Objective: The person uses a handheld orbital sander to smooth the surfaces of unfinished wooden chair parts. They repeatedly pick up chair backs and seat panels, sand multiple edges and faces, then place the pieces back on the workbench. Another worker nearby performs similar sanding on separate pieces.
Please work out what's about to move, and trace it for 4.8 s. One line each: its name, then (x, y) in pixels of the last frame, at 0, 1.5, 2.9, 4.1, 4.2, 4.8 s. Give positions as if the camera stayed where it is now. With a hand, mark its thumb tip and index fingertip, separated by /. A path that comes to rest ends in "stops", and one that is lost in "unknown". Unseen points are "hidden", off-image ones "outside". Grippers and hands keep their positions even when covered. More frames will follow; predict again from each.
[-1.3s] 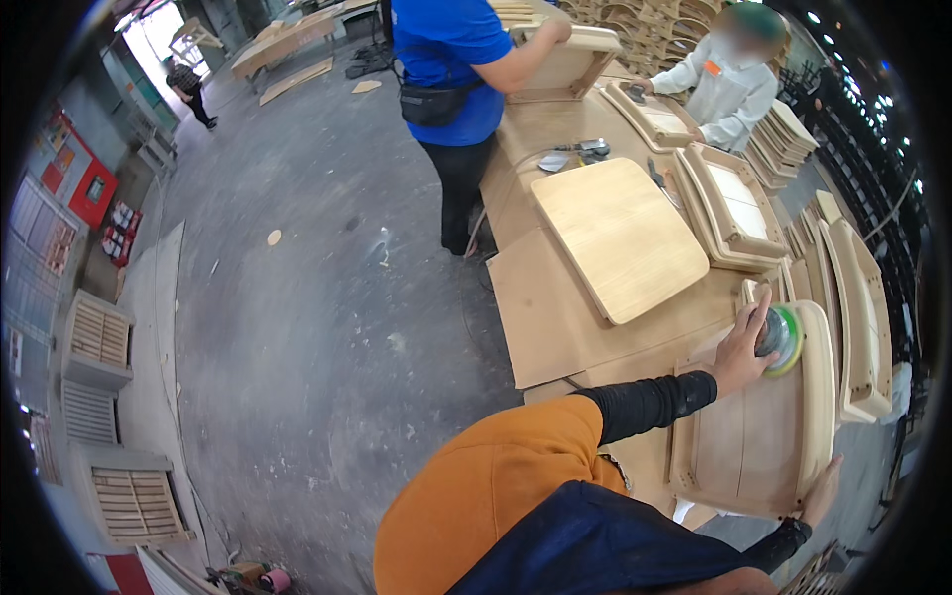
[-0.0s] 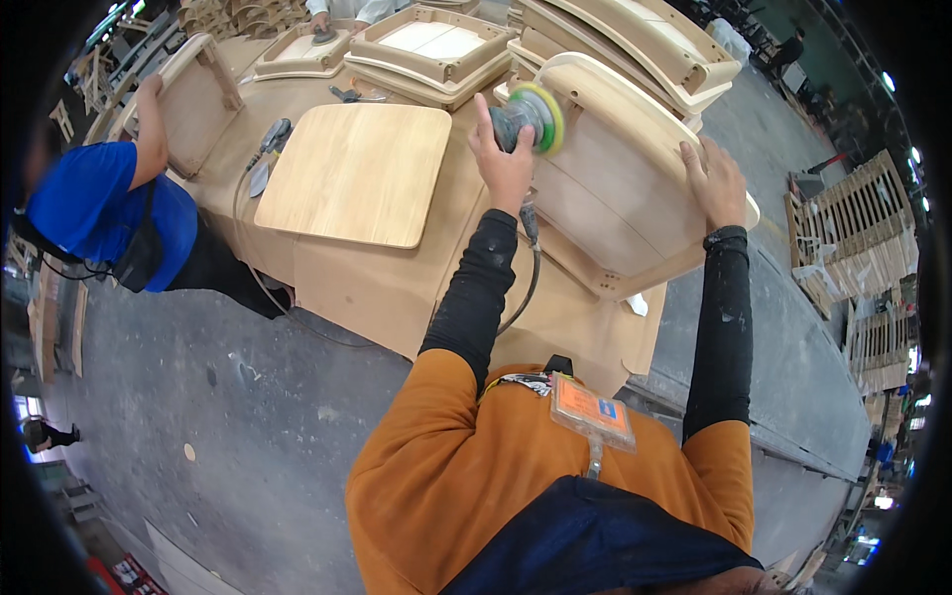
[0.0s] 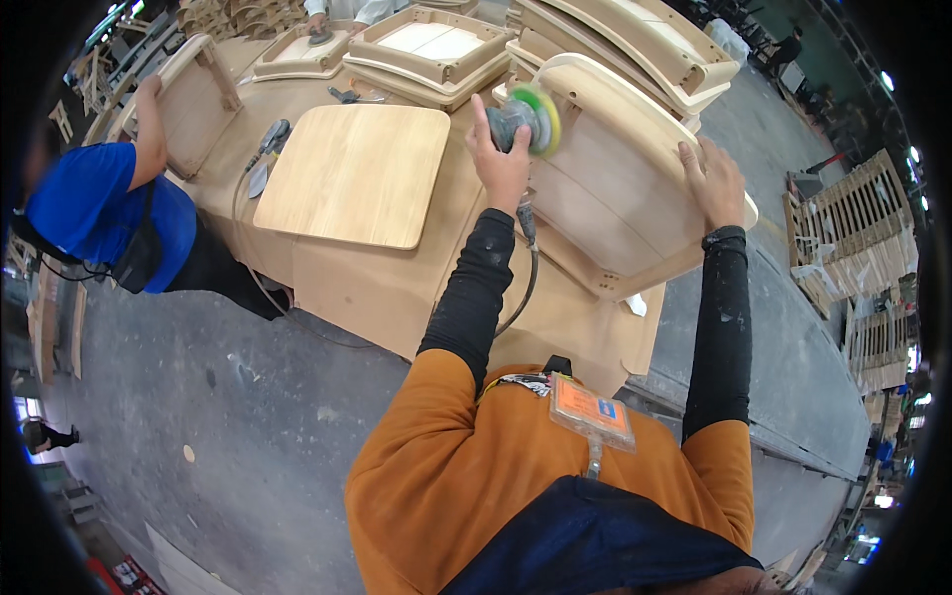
orbital sander with green and yellow pad: (522, 120) (514, 189) (524, 150) (542, 253) (542, 250) (563, 269)
left hand: (528, 136)/(471, 102) (514, 194)/(475, 187) (532, 162)/(473, 141) (540, 263)/(553, 226) (540, 261)/(552, 223) (559, 278)/(579, 245)

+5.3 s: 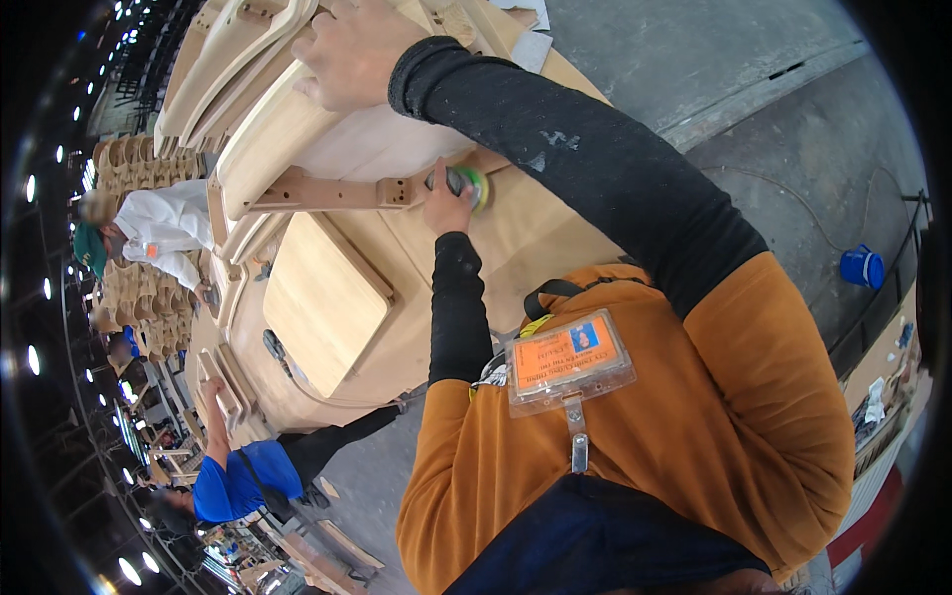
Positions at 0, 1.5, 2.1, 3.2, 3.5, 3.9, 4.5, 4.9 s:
orbital sander with green and yellow pad: (461, 186) (438, 199) (447, 199) (486, 171) (482, 176) (483, 176) (449, 183) (441, 187)
left hand: (469, 191)/(439, 157) (445, 197)/(412, 174) (456, 203)/(422, 179) (492, 169)/(478, 141) (493, 171)/(473, 144) (496, 173)/(471, 144) (461, 184)/(432, 162) (457, 186)/(424, 168)
right hand: (305, 80)/(323, 53) (308, 85)/(324, 56) (317, 76)/(325, 50) (327, 57)/(332, 27) (331, 57)/(335, 25) (331, 62)/(332, 28) (336, 73)/(334, 40) (339, 74)/(336, 41)

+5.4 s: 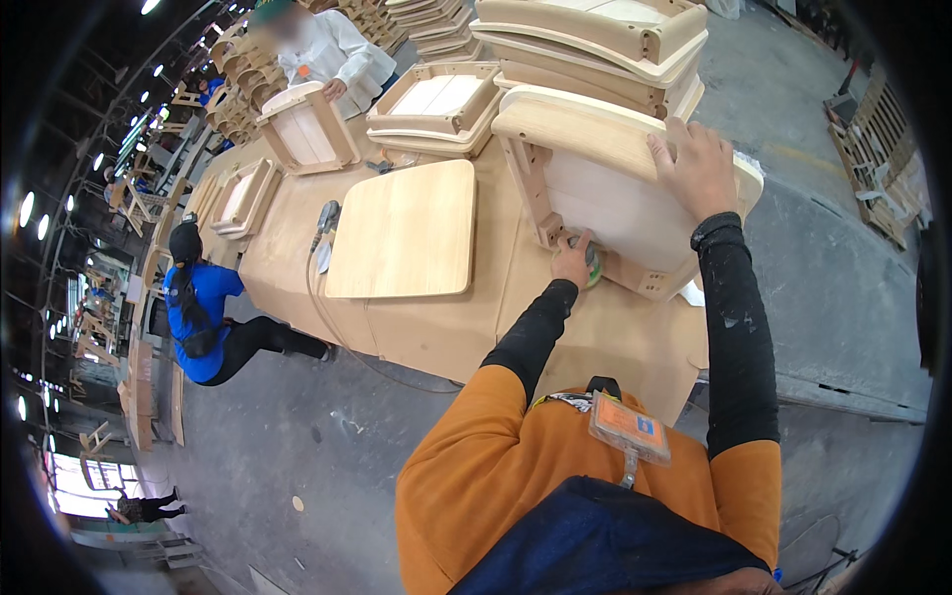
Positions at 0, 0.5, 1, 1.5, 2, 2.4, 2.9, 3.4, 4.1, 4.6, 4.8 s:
orbital sander with green and yellow pad: (583, 259) (550, 293) (506, 279) (523, 282) (523, 282) (523, 282) (523, 282) (523, 282) (523, 282) (510, 276) (506, 274)
wooden chair seat with frame: (613, 190) (612, 190) (613, 195) (621, 202) (617, 202) (614, 197) (613, 198) (620, 195) (635, 189) (625, 175) (611, 176)
left hand: (591, 272)/(585, 230) (554, 299)/(542, 256) (515, 286)/(495, 247) (643, 158)/(642, 135) (542, 123)/(543, 110) (517, 112)/(521, 102) (510, 131)/(498, 110) (531, 134)/(508, 108) (586, 134)/(543, 111) (549, 190)/(540, 156) (513, 278)/(518, 242)
right hand: (657, 139)/(672, 124) (652, 135)/(667, 118) (651, 144)/(669, 122) (660, 142)/(668, 120) (661, 146)/(668, 123) (666, 147)/(676, 123) (655, 149)/(673, 125) (645, 143)/(663, 119) (648, 123)/(666, 107) (669, 117)/(681, 101) (679, 117)/(691, 101)

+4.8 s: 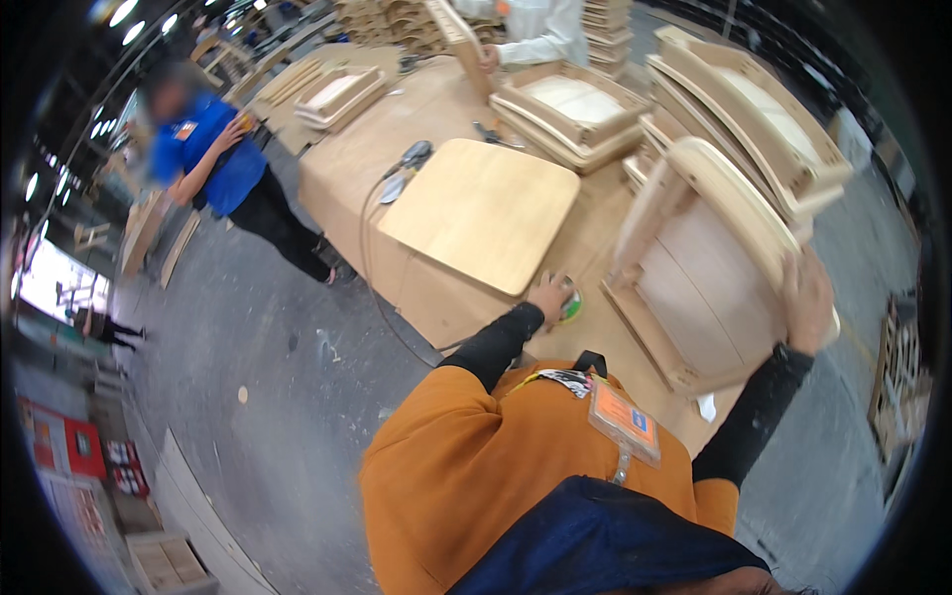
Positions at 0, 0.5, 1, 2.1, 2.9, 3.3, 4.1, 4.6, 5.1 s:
orbital sander with green and yellow pad: (562, 300) (563, 296) (560, 298) (561, 298) (562, 297) (566, 300) (607, 213) (661, 171) (586, 254)
wooden chair seat with frame: (708, 271) (698, 270) (699, 270) (698, 271) (696, 271) (706, 269) (717, 274) (725, 278) (724, 282)
left hand: (563, 305)/(585, 276) (568, 312)/(575, 271) (573, 306)/(557, 266) (572, 310)/(564, 275) (570, 311)/(564, 275) (569, 313)/(568, 277) (609, 244)/(584, 189) (667, 199)/(625, 139) (587, 275)/(566, 219)

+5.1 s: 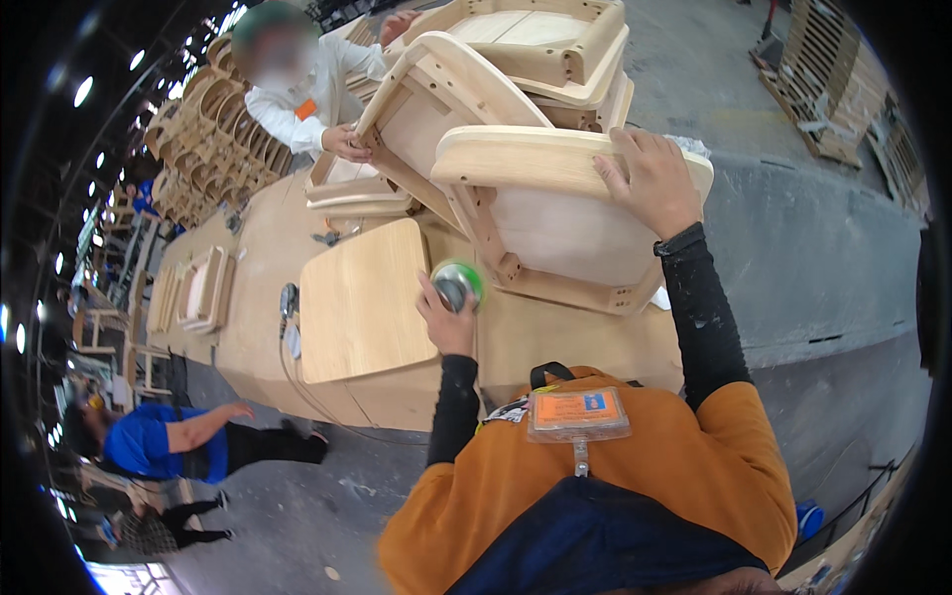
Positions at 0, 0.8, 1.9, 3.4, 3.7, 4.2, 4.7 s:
orbital sander with green and yellow pad: (454, 287) (493, 337) stops
wooden chair seat with frame: (568, 220) (569, 234) (592, 226) (594, 231) (580, 238) (587, 235) (590, 239)
left hand: (472, 298)/(418, 274) (472, 201)/(447, 180) (516, 151)/(513, 151) (564, 204)/(558, 182) (672, 240)/(668, 207) (529, 217)/(502, 181) (550, 237)/(507, 213)
right hand: (602, 161)/(618, 134) (585, 245)/(598, 196) (688, 219)/(685, 195) (685, 210)/(684, 190) (684, 208)/(681, 190) (679, 198)/(675, 182) (678, 202)/(674, 186)

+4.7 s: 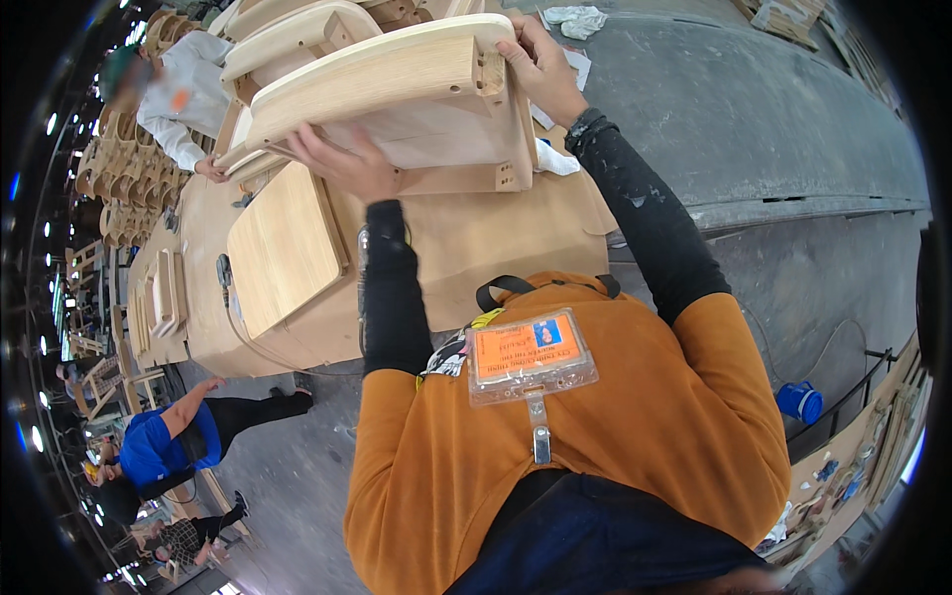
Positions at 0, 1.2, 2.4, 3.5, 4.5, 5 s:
orbital sander with green and yellow pad: (363, 245) (363, 245) (363, 245) (363, 245) (390, 213) (388, 214)
wooden chair seat with frame: (405, 112) (419, 122) (408, 152) (400, 131) (384, 146) (387, 146)
left hand: (368, 124)/(323, 118) (451, 196)/(438, 169) (351, 185)/(327, 184) (455, 217)/(458, 219) (415, 230)/(387, 193) (414, 231)/(395, 191)
right hand: (494, 44)/(492, 31) (523, 46)/(519, 36) (542, 137)/(536, 130) (353, 85)/(383, 82) (336, 98)/(355, 98) (335, 104)/(355, 103)

